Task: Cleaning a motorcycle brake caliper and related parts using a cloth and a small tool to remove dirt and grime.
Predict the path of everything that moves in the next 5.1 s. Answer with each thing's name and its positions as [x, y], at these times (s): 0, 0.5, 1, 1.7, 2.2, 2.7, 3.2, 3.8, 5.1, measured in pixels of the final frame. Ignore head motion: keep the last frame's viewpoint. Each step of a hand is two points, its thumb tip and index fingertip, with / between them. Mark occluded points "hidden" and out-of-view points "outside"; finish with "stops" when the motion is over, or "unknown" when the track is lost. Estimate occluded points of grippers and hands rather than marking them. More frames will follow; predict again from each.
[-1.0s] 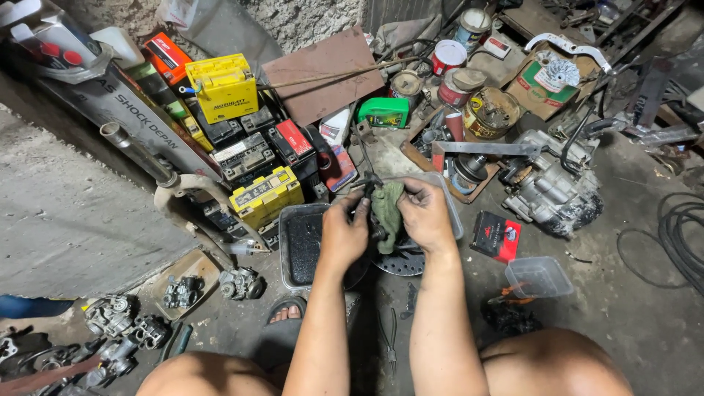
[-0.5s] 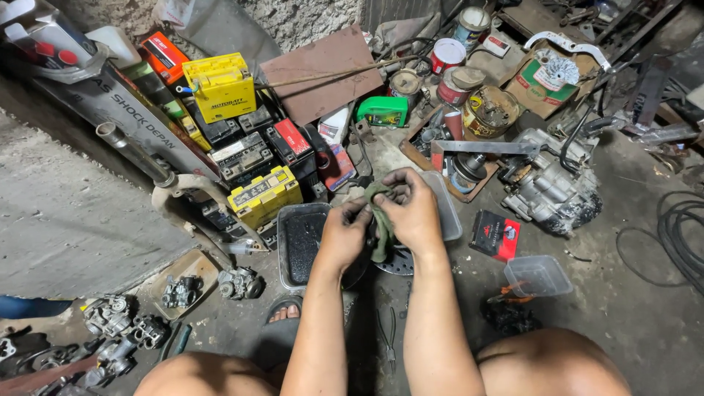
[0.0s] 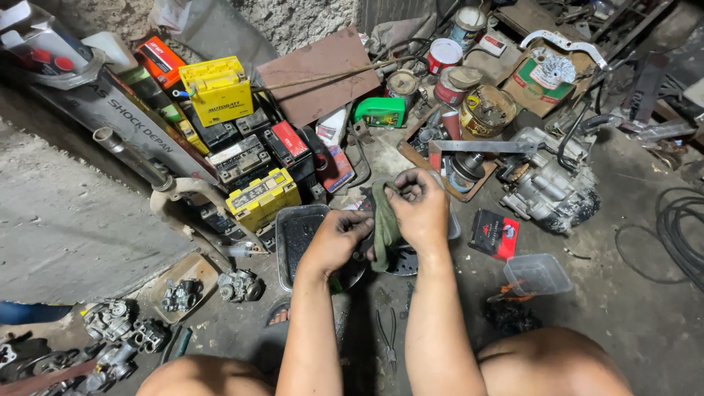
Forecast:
green cloth rag: [383, 225] [379, 229] [378, 223] [370, 231] [366, 237] [350, 246] [346, 260] [343, 269] hidden
dark metal caliper bracket: [362, 220] [358, 219] [358, 216] [346, 204] [329, 206] [313, 203] [316, 203] [327, 207] [423, 183]
left hand: [373, 228]/[381, 224] [372, 226]/[379, 223] [367, 226]/[373, 219] [350, 196]/[350, 193] [329, 187]/[332, 190] [304, 183]/[308, 192] [315, 188]/[317, 192] [328, 190]/[333, 194] [385, 199]/[383, 191]
right hand: [388, 192]/[397, 186] [378, 200]/[386, 190] [381, 203]/[385, 193] [363, 230]/[365, 219] [371, 228]/[375, 219] [360, 245]/[364, 224] [359, 252]/[364, 243] [359, 235]/[360, 230] [426, 194]/[426, 195]

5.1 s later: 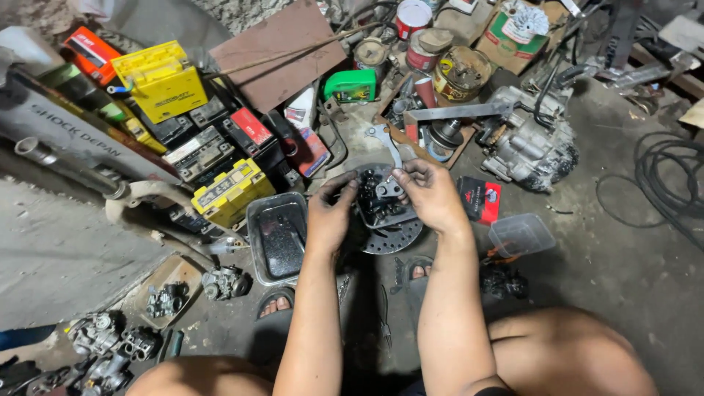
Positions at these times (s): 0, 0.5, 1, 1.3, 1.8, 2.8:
dark metal caliper bracket: [391, 163] [415, 180] stops
clear plastic parts tub: [391, 201] [391, 201] [391, 201] [391, 201] [392, 187] [393, 184]
left hand: [355, 183]/[353, 174] [371, 187]/[367, 177] [377, 191]/[372, 181] [377, 190]/[372, 181] [380, 182]/[373, 177] [355, 190]/[349, 184]
right hand: [398, 173]/[399, 174] [424, 187]/[428, 187] [414, 193]/[421, 192] [416, 188]/[420, 183] [430, 181]/[430, 176] [376, 197]/[376, 191]

